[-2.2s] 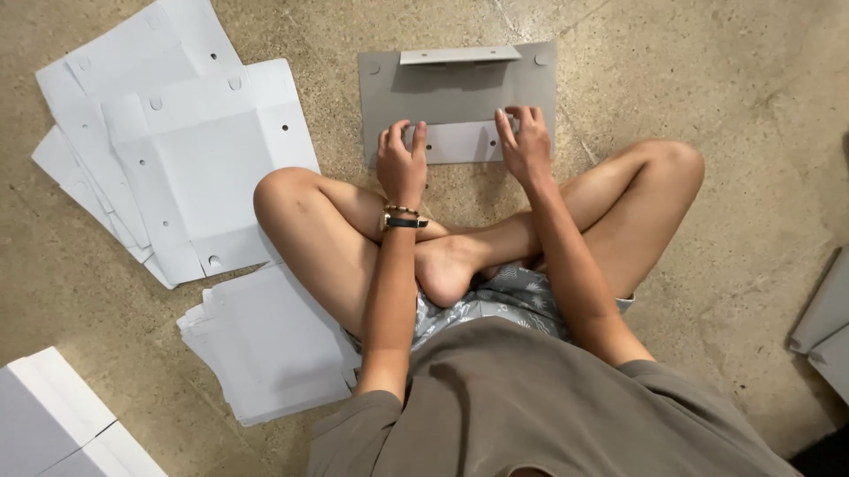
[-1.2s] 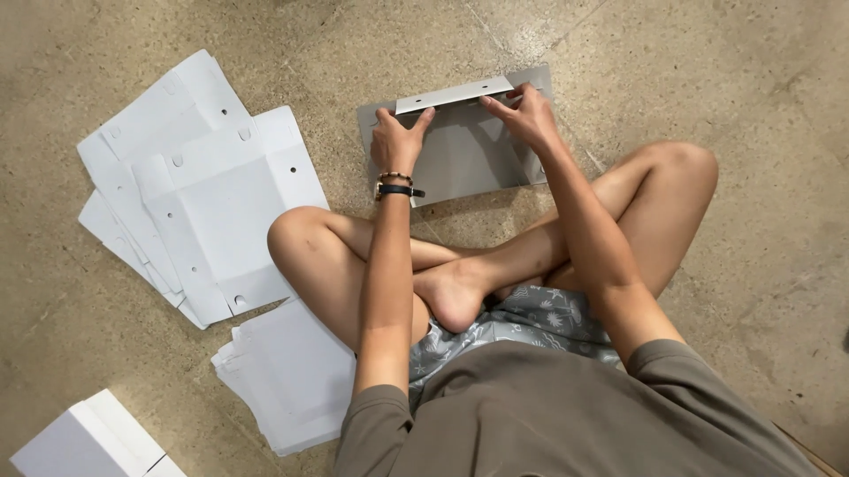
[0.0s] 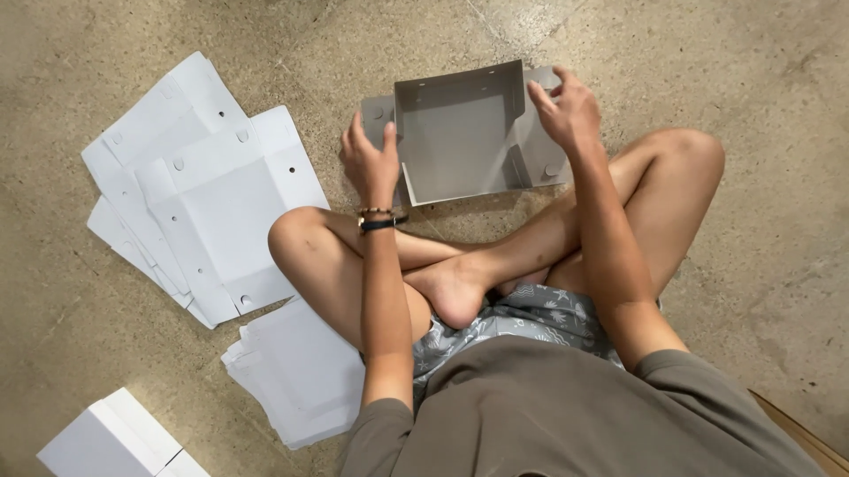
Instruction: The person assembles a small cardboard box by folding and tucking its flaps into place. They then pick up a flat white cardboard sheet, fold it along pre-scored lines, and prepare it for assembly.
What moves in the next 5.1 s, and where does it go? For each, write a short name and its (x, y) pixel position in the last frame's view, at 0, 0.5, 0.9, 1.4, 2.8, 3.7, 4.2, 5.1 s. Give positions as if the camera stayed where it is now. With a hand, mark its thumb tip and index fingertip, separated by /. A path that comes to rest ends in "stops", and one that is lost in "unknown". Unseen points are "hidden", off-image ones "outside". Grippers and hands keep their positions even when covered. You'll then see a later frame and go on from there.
small grey and white cardboard box: (462, 138) (466, 130) (460, 124) (457, 123) (453, 126) stops
left hand: (389, 126)/(357, 113) (382, 148)/(383, 146) (404, 153)/(405, 137) (392, 155)/(386, 139) (403, 153)/(401, 143) (389, 152)/(393, 143) (384, 153)/(378, 145) (382, 159)/(354, 143)
right hand: (532, 82)/(555, 66) (553, 93)/(545, 106) (534, 105)/(521, 105) (543, 100)/(534, 100) (510, 128)/(510, 110) (506, 131)/(506, 109) (522, 116)/(522, 107) (526, 135)/(531, 141)

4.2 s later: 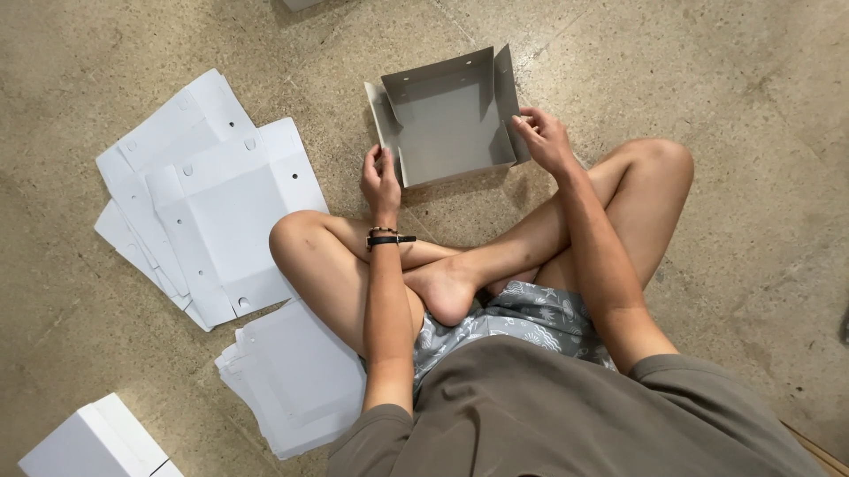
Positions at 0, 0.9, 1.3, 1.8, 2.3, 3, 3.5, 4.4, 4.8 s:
small grey and white cardboard box: (446, 125) (443, 124) (441, 116) (426, 111) (417, 111) (415, 111) (411, 113) (404, 116) (401, 119)
left hand: (385, 151)/(379, 145) (383, 155)/(358, 140) (434, 152)/(419, 136) (478, 158)/(461, 137) (473, 158)/(463, 141) (478, 158)/(468, 142) (477, 158)/(467, 143) (475, 157)/(463, 141) (455, 151)/(437, 126)
right hand: (513, 119)/(513, 112) (518, 137)/(522, 144) (517, 128)/(521, 134) (501, 122)/(503, 125) (480, 136)/(485, 120) (479, 140)/(483, 128) (476, 141)/(479, 130) (469, 141)/(471, 128) (475, 139)/(485, 108)

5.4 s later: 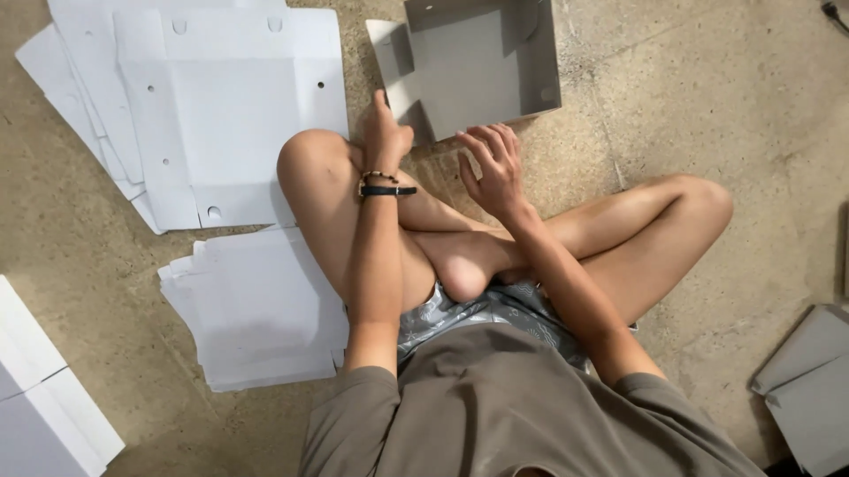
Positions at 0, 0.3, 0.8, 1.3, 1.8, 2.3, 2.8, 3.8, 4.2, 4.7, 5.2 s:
small grey and white cardboard box: (475, 64) (478, 68) (465, 60) (464, 58) (463, 58) (461, 61) (466, 71) (480, 20) (490, 7) (490, 35) (500, 41)
left hand: (403, 123)/(380, 92) (425, 126)/(396, 99) (434, 123)/(412, 94) (432, 119)/(413, 95) (430, 122)/(410, 94) (428, 121)/(411, 92) (434, 108)/(407, 93) (462, 102)/(430, 62) (457, 98)/(433, 40) (444, 109)/(453, 99) (450, 135)/(449, 129)
right hand: (461, 154)/(458, 132) (442, 144)/(436, 119) (442, 137)/(434, 111) (441, 137)/(437, 109) (442, 139)/(434, 109) (435, 139)/(423, 112) (438, 140)/(436, 119) (563, 104)/(568, 92) (534, 80)/(570, 36) (525, 123)/(522, 117) (523, 151)/(515, 141)

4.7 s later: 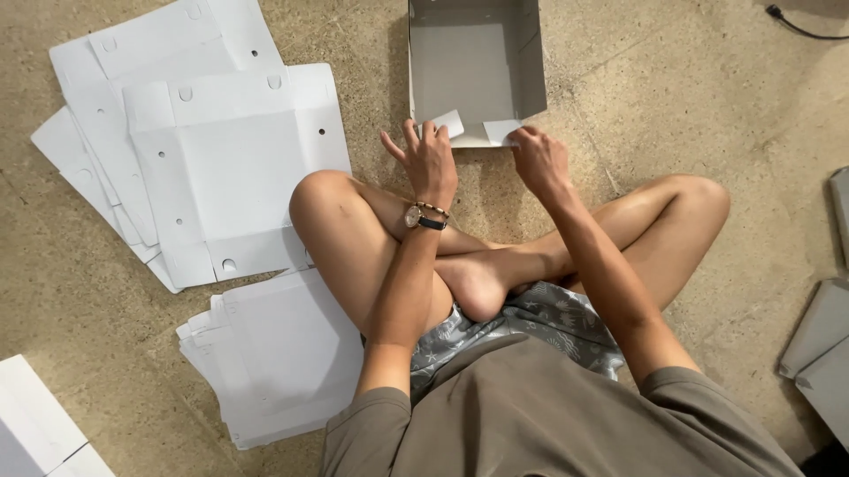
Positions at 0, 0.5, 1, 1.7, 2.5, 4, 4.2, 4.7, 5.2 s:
small grey and white cardboard box: (471, 73) (480, 77) (488, 92) (481, 91) (489, 86) stops
left hand: (437, 144)/(445, 134) (445, 166)/(443, 161) (458, 134)/(460, 137) (478, 149)/(463, 120) (477, 135)/(469, 104) (481, 142)/(477, 110) (482, 135)/(479, 102) (489, 148)/(493, 117) (475, 142)/(460, 114)
right hand: (513, 147)/(509, 141) (515, 172)/(506, 164) (524, 151)/(525, 136) (470, 180)/(478, 142) (473, 146)/(492, 113) (471, 133)/(492, 107) (474, 144)/(491, 114) (474, 139)/(495, 109) (474, 147)/(495, 122)

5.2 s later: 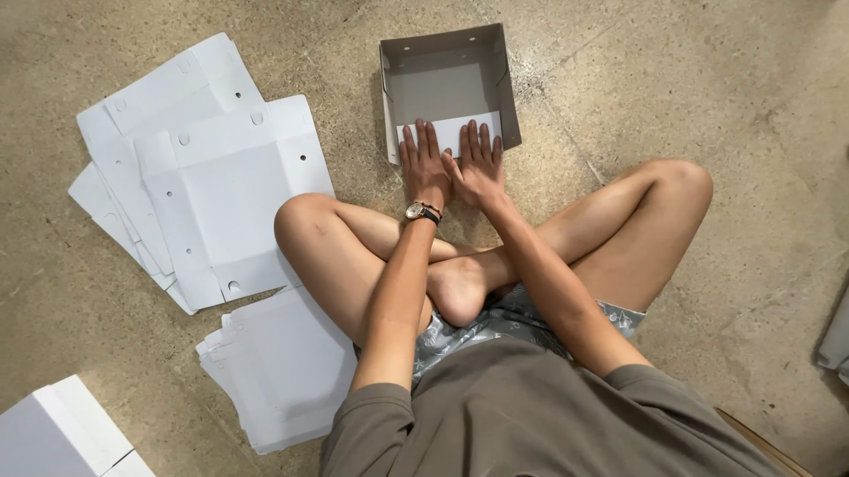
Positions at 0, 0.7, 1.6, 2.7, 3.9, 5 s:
small grey and white cardboard box: (447, 94) (444, 97) (442, 111) (448, 114) (427, 104) (431, 102)
left hand: (448, 150)/(429, 125) (453, 158)/(448, 117) (384, 157)/(372, 140) (404, 156)/(399, 149) (483, 163)/(468, 147) (479, 166)/(474, 146)
right hand: (440, 156)/(462, 129) (503, 147)/(504, 130) (507, 140)/(514, 135) (504, 147)/(505, 142) (492, 142)/(484, 146) (485, 150)/(486, 147)

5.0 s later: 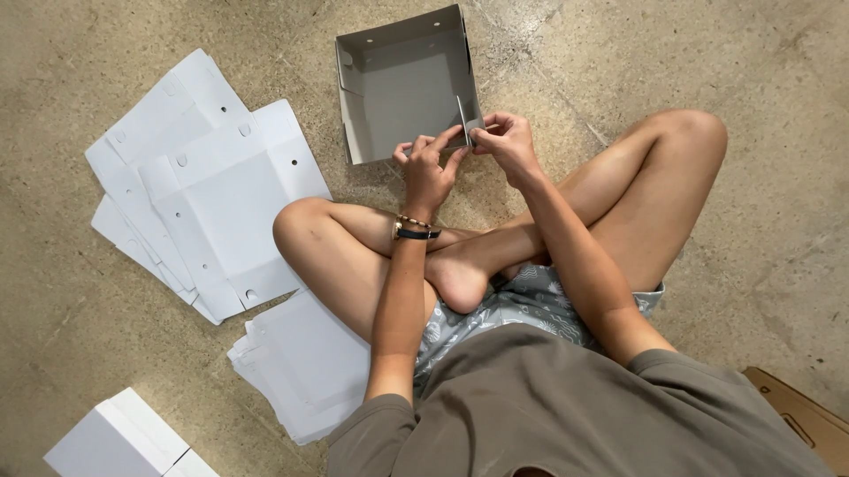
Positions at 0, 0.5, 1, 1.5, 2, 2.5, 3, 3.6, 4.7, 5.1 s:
small grey and white cardboard box: (407, 89) (405, 88) (400, 95) (427, 95) (422, 90) (419, 98) stops
left hand: (467, 148)/(459, 127) (467, 146)/(460, 126) (472, 150)/(467, 125) (398, 143)/(370, 133) (415, 151)/(399, 140) (420, 161)/(407, 149) stops
right hand: (470, 130)/(471, 127) (466, 127)/(468, 125) (461, 126)/(470, 124) (467, 128)/(479, 108) (423, 171)/(421, 155) stops

